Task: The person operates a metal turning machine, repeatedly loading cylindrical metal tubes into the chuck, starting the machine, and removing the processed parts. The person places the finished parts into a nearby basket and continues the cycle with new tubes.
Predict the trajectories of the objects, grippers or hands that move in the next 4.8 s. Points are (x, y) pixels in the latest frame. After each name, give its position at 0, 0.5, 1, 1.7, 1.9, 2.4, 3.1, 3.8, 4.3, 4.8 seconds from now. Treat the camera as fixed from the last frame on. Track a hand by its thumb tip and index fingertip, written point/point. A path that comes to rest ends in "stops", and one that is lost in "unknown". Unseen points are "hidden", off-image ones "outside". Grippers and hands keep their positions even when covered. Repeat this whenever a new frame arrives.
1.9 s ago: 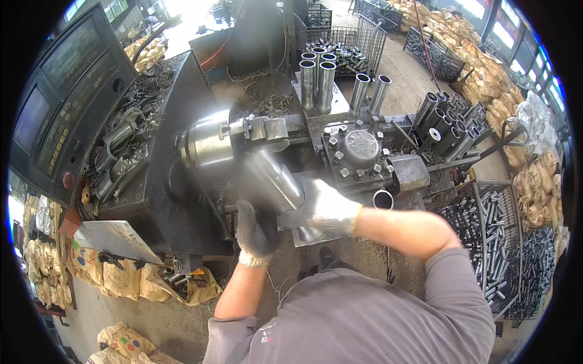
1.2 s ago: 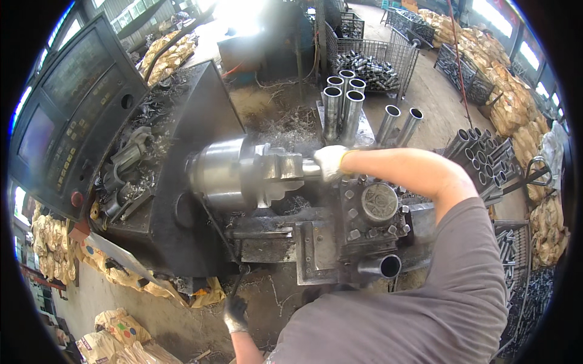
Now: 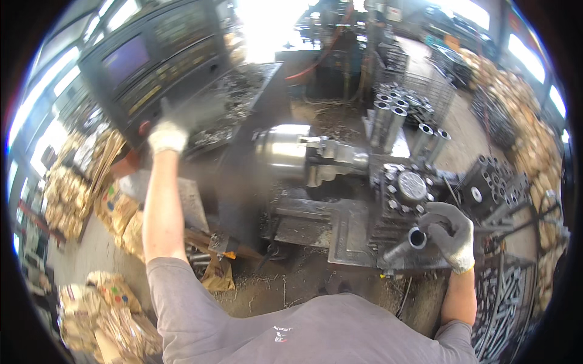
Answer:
flared steel tube 2: (404, 247) (404, 247) (343, 305) outside outside outside hidden hidden hidden hidden
left hand: (181, 122)/(169, 100) (275, 274)/(273, 266) outside outside outside outside outside outside unknown
right hand: (432, 228)/(430, 205) (424, 249)/(434, 221) (344, 299)/(338, 292) outside outside outside unknown

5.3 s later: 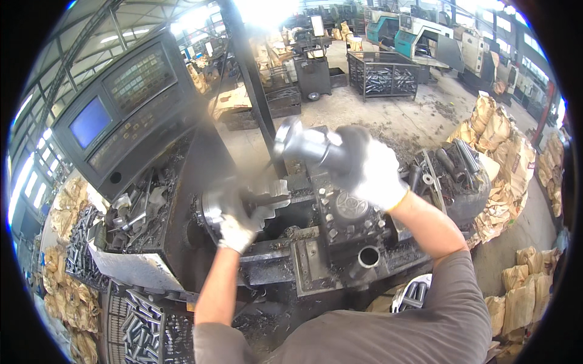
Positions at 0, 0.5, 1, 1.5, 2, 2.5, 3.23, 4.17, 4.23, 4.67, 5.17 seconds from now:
flared steel tube 2: (363, 263) (363, 263) (363, 263) (344, 286) (277, 286) (283, 189) (301, 194) (294, 194) (294, 194) (294, 194) hidden
flared steel tube 3: (314, 148) (311, 282) (424, 302) hidden hidden hidden hidden hidden hidden hidden hidden
steel half sleeve 3: (304, 153) (306, 287) (282, 295) (309, 309) (269, 283) (272, 197) hidden hidden hidden hidden hidden
steel half sleeve 4: (308, 140) (313, 271) (313, 271) (313, 271) (305, 262) (274, 182) hidden hidden hidden hidden hidden
left hand: (262, 209)/(240, 183) (311, 277)/(311, 272) (270, 274)/(293, 278) (296, 285)/(317, 288) (252, 258)/(273, 257) (308, 237)/(305, 231) (198, 325)/(210, 325) (180, 226)/(166, 212) (179, 195)/(163, 177) (194, 173)/(173, 154) outside
right hand: (336, 167)/(341, 131) (321, 305)/(327, 287) (421, 323)/(426, 319) (340, 291)/(339, 270) (301, 264)/(309, 258) (304, 200)/(291, 167) (316, 206)/(320, 194) (315, 302)/(303, 286) (317, 304)/(306, 288) (326, 313)/(316, 300) outside

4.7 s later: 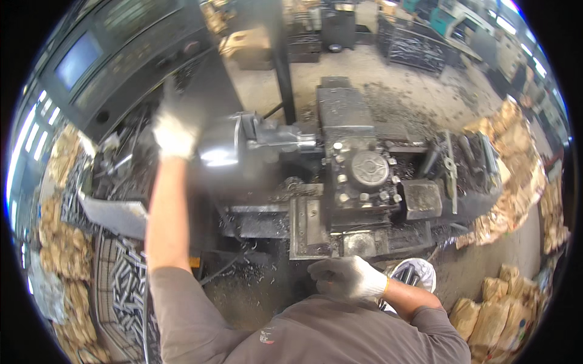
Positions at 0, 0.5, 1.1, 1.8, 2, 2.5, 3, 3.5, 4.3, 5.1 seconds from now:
flared steel tube 4: hidden hidden hidden hidden hidden (140, 299) (144, 313) (141, 354) outside hidden
flared steel tube 5: hidden hidden hidden hidden hidden hidden hidden (173, 292) (129, 363) outside
left hand: (190, 108)/(168, 85) outside outside outside outside (147, 348)/(144, 348) (147, 336)/(137, 337) (144, 350)/(144, 351) outside unknown
right hand: (319, 287)/(311, 270) (244, 351)/(237, 346) outside outside outside (142, 308)/(142, 299) (146, 315)/(147, 311) (167, 285)/(164, 279) outside outside

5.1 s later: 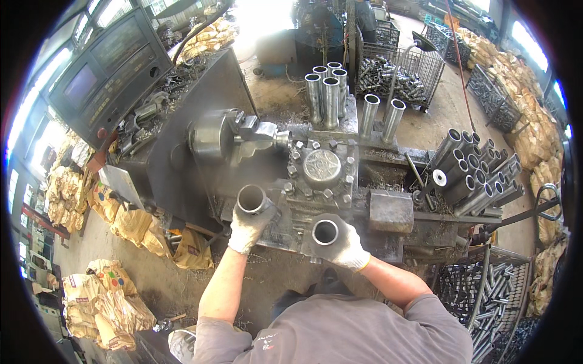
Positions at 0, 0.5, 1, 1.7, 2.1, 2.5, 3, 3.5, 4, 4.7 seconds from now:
flared steel tube 1: (281, 139) (281, 139) (281, 139) (285, 133) (292, 140) (289, 139) (293, 139) (257, 173) (272, 239) (326, 243)
flared steel tube 4: (252, 202) (285, 198) (280, 205) (280, 205) (280, 205) (227, 162) (276, 207) (270, 207) stops
flared steel tube 5: (324, 236) (324, 235) (324, 235) (324, 235) (324, 235) (324, 235) (324, 235) (324, 235) (324, 235) (294, 233)
steel half sleeve 1: hidden hidden hidden hidden hidden hidden (285, 143) (244, 169) (257, 245) (281, 238)
steel half sleeve 2: hidden hidden hidden hidden hidden hidden (289, 136) (259, 158) (283, 229) hidden
left hand: (272, 209)/(262, 197) (297, 207)/(293, 185) (221, 154)/(205, 130) (231, 148)/(214, 122) (244, 180)/(231, 153) (260, 164)/(251, 154) (288, 212)/(286, 199) (249, 228)/(242, 200) (246, 224)/(261, 224) (309, 244)/(294, 220)
right hand: (310, 244)/(317, 221) (308, 153)/(314, 126) (323, 86)/(324, 81) (289, 149)/(292, 150) (295, 156)/(298, 149) (295, 156)/(300, 146) (303, 157)/(308, 148) (270, 212)/(288, 186) (275, 269)/(275, 257) (320, 263)/(328, 231)

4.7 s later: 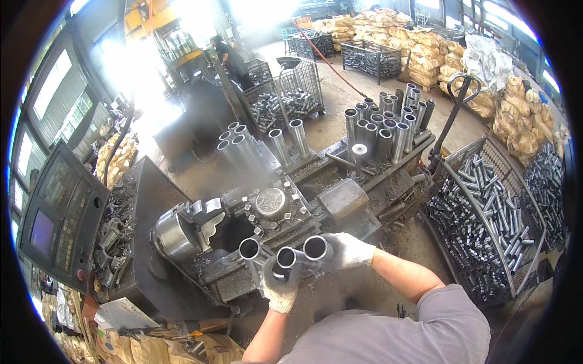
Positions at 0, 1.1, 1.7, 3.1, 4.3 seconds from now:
flared steel tube 5: (284, 263) (246, 307) (205, 284) (232, 202) (228, 205)
steel half sleeve 1: (279, 276) (236, 310) (213, 292) hidden hidden
steel half sleeve 2: hidden (270, 277) (212, 276) hidden hidden
left hand: (302, 265)/(279, 257) (212, 300)/(235, 291) (203, 282)/(208, 265) (195, 347)/(202, 347) (167, 295)/(164, 290)
right hand: (321, 271)/(308, 245) (272, 286)/(272, 275) (232, 281)/(208, 251) (238, 216)/(237, 204) (353, 227)/(349, 216)

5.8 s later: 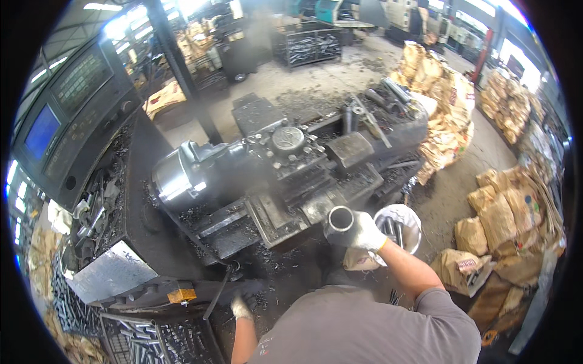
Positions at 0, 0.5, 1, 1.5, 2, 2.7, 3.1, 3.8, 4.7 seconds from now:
flared steel tube 1: (339, 225) (319, 194) (319, 194) (319, 194) (319, 194) (319, 194) (319, 194) (316, 192) (231, 195)
flared steel tube 2: (235, 149) (235, 149) (235, 149) (235, 149) (235, 152) (214, 148) (273, 230) hidden hidden
steel half sleeve 3: hidden hidden hidden hidden hidden (220, 173) (272, 239) (279, 244) (228, 197)
steel half sleeve 4: hidden hidden hidden hidden hidden (220, 161) (274, 210) (274, 210) (232, 188)
left hand: (237, 291)/(243, 291) (186, 316)/(180, 320) (217, 244)/(195, 240) (190, 180)/(180, 156) (187, 170)/(169, 155) (227, 190)/(206, 172) (268, 224)/(264, 219) (262, 226)/(282, 223) (204, 203)/(215, 186)
right hand: (329, 237)/(332, 222) (318, 163)/(309, 154) (249, 153)/(249, 149) (259, 149)/(256, 142) (256, 165)/(254, 154) (255, 171)/(241, 129) (287, 254)/(288, 237) (339, 208)/(339, 185) (233, 216)/(235, 187)

